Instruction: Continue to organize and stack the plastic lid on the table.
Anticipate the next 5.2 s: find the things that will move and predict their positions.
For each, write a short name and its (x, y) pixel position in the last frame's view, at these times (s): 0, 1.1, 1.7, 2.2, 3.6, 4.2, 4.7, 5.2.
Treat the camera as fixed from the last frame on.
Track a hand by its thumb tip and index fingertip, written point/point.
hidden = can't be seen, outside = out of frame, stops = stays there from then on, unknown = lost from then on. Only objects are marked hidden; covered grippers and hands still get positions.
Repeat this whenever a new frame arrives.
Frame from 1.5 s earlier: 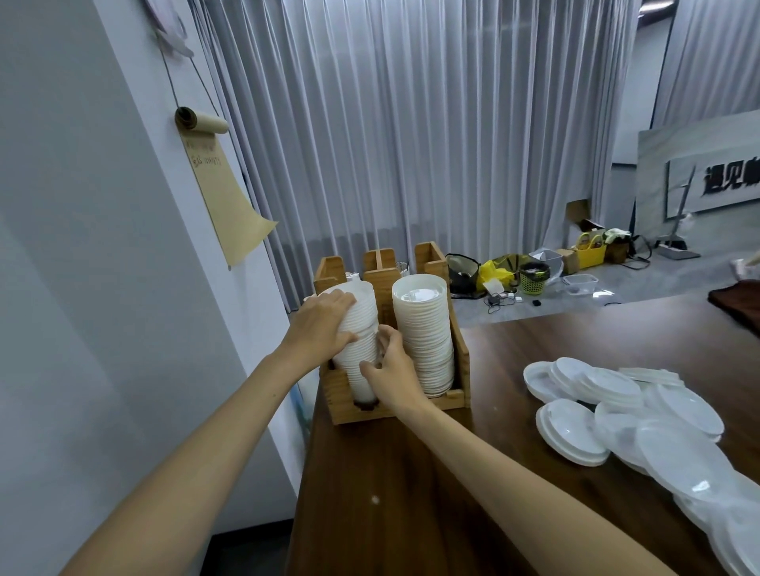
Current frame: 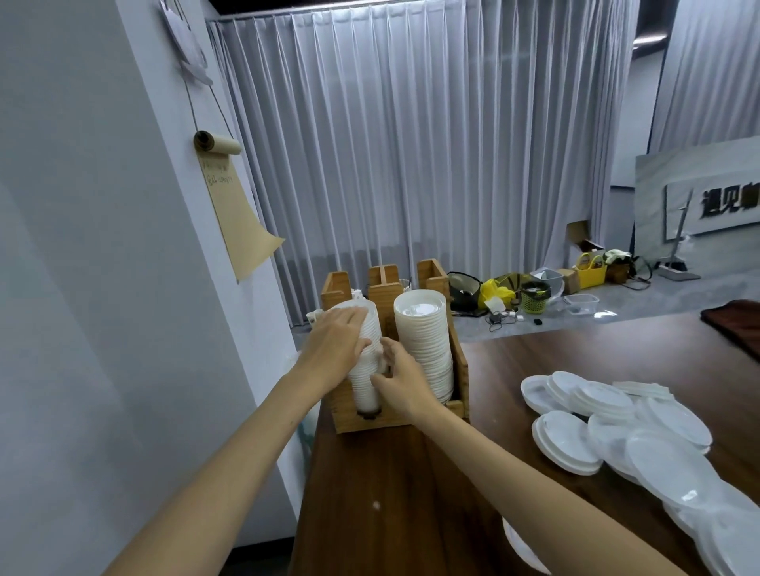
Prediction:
wide white plastic lid: (568, 436) (568, 436) (486, 450) (451, 509) (437, 529) (437, 529) hidden hidden
small white plastic lid: (564, 450) (564, 450) (483, 465) (481, 450) stops
wide white plastic lid: (671, 468) (660, 463) (604, 508) (546, 512) (432, 487) (447, 483) (426, 505) (424, 508)
left hand: (373, 335)/(369, 302) (555, 438)/(525, 410) (458, 446)/(440, 407) (442, 548)/(469, 507) (408, 529)/(420, 521) (443, 514)/(440, 482) (389, 536)/(409, 531) (397, 545)/(417, 528)
right hand: (371, 377)/(380, 335) (625, 480)/(673, 416) (577, 534)/(602, 456) (527, 558)/(550, 452) (436, 543)/(457, 447) (446, 497)/(451, 452) (416, 556)/(439, 457) (409, 561)/(447, 452)

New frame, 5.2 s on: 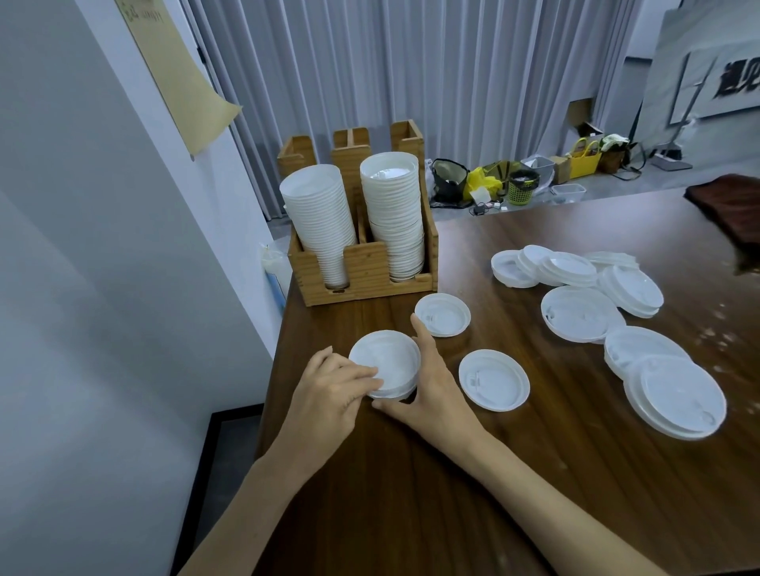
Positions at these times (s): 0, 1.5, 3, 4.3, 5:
small white plastic lid: (442, 315) (443, 311) (499, 375) stops
wide white plastic lid: (582, 314) (582, 314) (582, 314) (536, 318) (366, 346)
left hand: (360, 392)/(378, 378) (362, 377)/(387, 349) (468, 401)/(480, 396) (494, 364)/(490, 322) (375, 370)/(380, 351)
right hand: (370, 403)/(410, 315) (424, 342)/(434, 351) (476, 419)/(516, 314) (534, 346)/(523, 340) (376, 405)/(396, 315)

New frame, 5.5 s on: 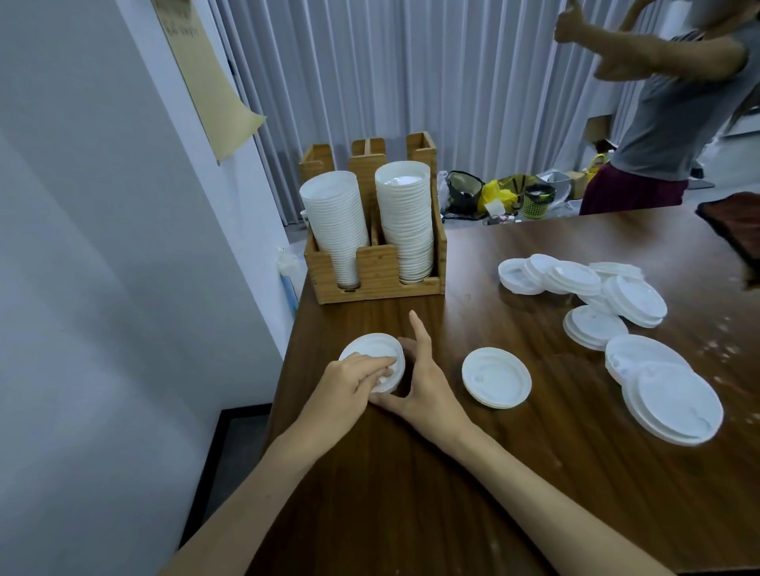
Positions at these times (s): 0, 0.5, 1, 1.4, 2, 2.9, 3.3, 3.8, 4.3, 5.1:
short stack of wide white lids: (673, 403) (673, 403) (673, 403) (675, 396) (529, 327) (373, 358) stops
wide white plastic lid: (645, 359) (645, 359) (645, 359) (645, 359) (645, 359) (645, 359) (645, 359) (645, 359) (645, 356) (373, 320)
left hand: (379, 369)/(393, 349) (369, 381)/(395, 361) (435, 343)/(466, 328) (568, 365)/(601, 361) (493, 317)/(508, 314) (384, 380)/(390, 371) (389, 371)/(397, 368) (450, 343)/(458, 343) (526, 357)/(533, 353) (371, 348)/(372, 339)
right hand: (364, 393)/(411, 311) (361, 395)/(404, 312) (466, 357)/(482, 299) (627, 391)/(726, 357) (496, 346)/(552, 287) (356, 387)/(400, 307) (358, 387)/(401, 307) (462, 355)/(481, 311) (647, 375)/(645, 371) (412, 360)/(417, 299)

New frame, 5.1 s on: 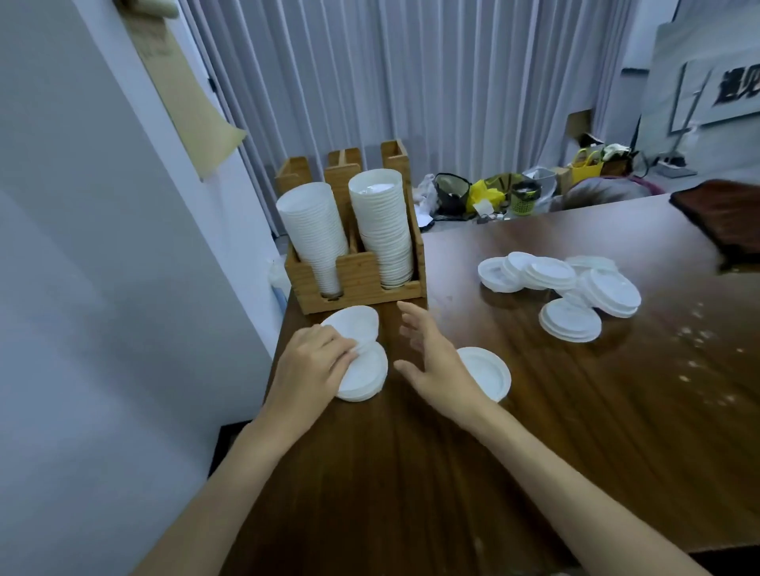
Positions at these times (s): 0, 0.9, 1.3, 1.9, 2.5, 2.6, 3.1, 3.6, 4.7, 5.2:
wide white plastic lid: (351, 328) (352, 358) (350, 362) (347, 362) (345, 361) (344, 363) (341, 346) (348, 364) stops
left hand: (351, 355)/(352, 346) (363, 390)/(373, 377) (364, 373)/(372, 366) (368, 380)/(379, 361) (369, 387)/(379, 363) (365, 378)/(374, 360) (348, 372)/(348, 361) (357, 393)/(366, 379) (399, 324)/(410, 330) (539, 295)/(543, 285)
right hand: (392, 365)/(394, 304) (338, 390)/(373, 312) (339, 396)/(373, 315) (342, 398)/(380, 315) (341, 400)/(378, 315) (340, 399)/(375, 315) (333, 407)/(372, 314) (335, 400)/(378, 312) (423, 372)/(416, 297) (597, 283)/(633, 253)

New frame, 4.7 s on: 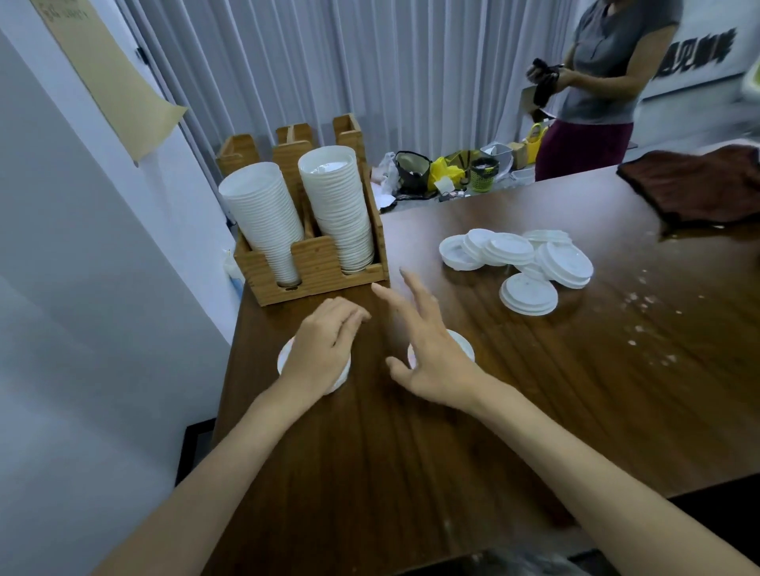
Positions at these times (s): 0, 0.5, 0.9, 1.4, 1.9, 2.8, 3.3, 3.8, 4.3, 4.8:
short stack of small white lids: (528, 293) (528, 293) (528, 293) (528, 293) (528, 293) (528, 293) (528, 293) (528, 293) (461, 296) (450, 293)
short stack of wide white lids: (565, 264) (565, 264) (548, 270) (572, 279) (491, 283) (310, 354) (307, 354) (316, 355) stops
short stack of white sip lids: (508, 248) (508, 248) (502, 254) (482, 284) (464, 263) stops
white plastic lid: (458, 252) (458, 252) (450, 251) (438, 259) (433, 264) stops
small pile of white lids: (546, 238) (546, 238) (536, 242) (526, 264) stops
left hand: (358, 312)/(370, 317) (498, 272)/(501, 262) (514, 246)/(501, 233) (501, 272)/(488, 251) (499, 250)/(474, 290) (326, 370)/(329, 359) (331, 368)/(335, 370) (334, 328)/(341, 329) (412, 322)/(421, 321) (429, 286)/(423, 265)
right hand: (385, 358)/(374, 282) (551, 257)/(583, 225) (518, 256)/(540, 228) (540, 278)/(576, 216) (451, 317)/(507, 206) (296, 392)/(333, 297) (296, 390)/(330, 295) (364, 369)/(348, 285) (443, 317)/(470, 259) (441, 324)/(452, 252)

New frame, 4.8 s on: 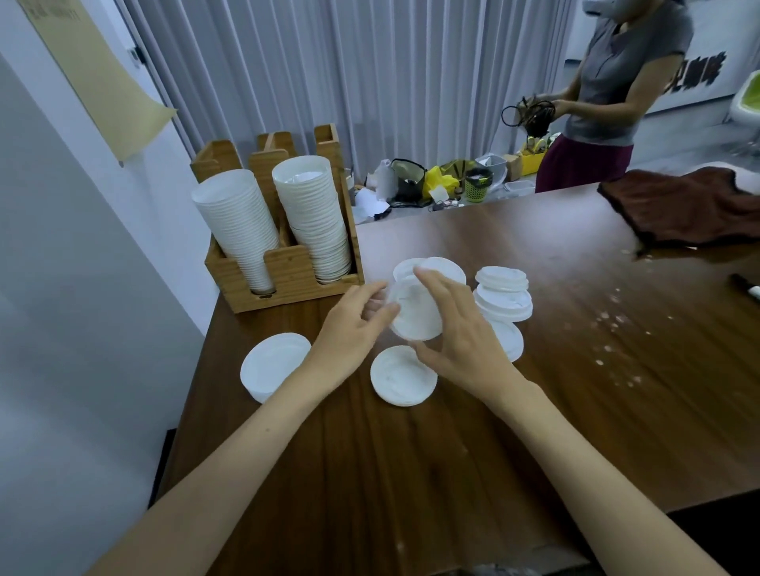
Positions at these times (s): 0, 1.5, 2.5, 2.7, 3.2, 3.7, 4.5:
short stack of small white lids: (416, 309) (402, 373) stops
short stack of small white lids: (505, 340) (505, 340) (505, 340) (505, 340) (487, 336) (439, 334) (400, 356)
left hand: (396, 300)/(392, 278) (372, 397)/(396, 386) (401, 370)/(395, 328) (401, 374)/(394, 327) (404, 364)/(387, 309) (419, 347)/(422, 304) (375, 350)/(379, 335)
right hand: (409, 339)/(419, 267) (390, 412)/(421, 310) (414, 367)/(414, 321) (418, 371)/(400, 325) (456, 343)/(504, 299) (438, 341)/(456, 305) (384, 410)/(417, 308)

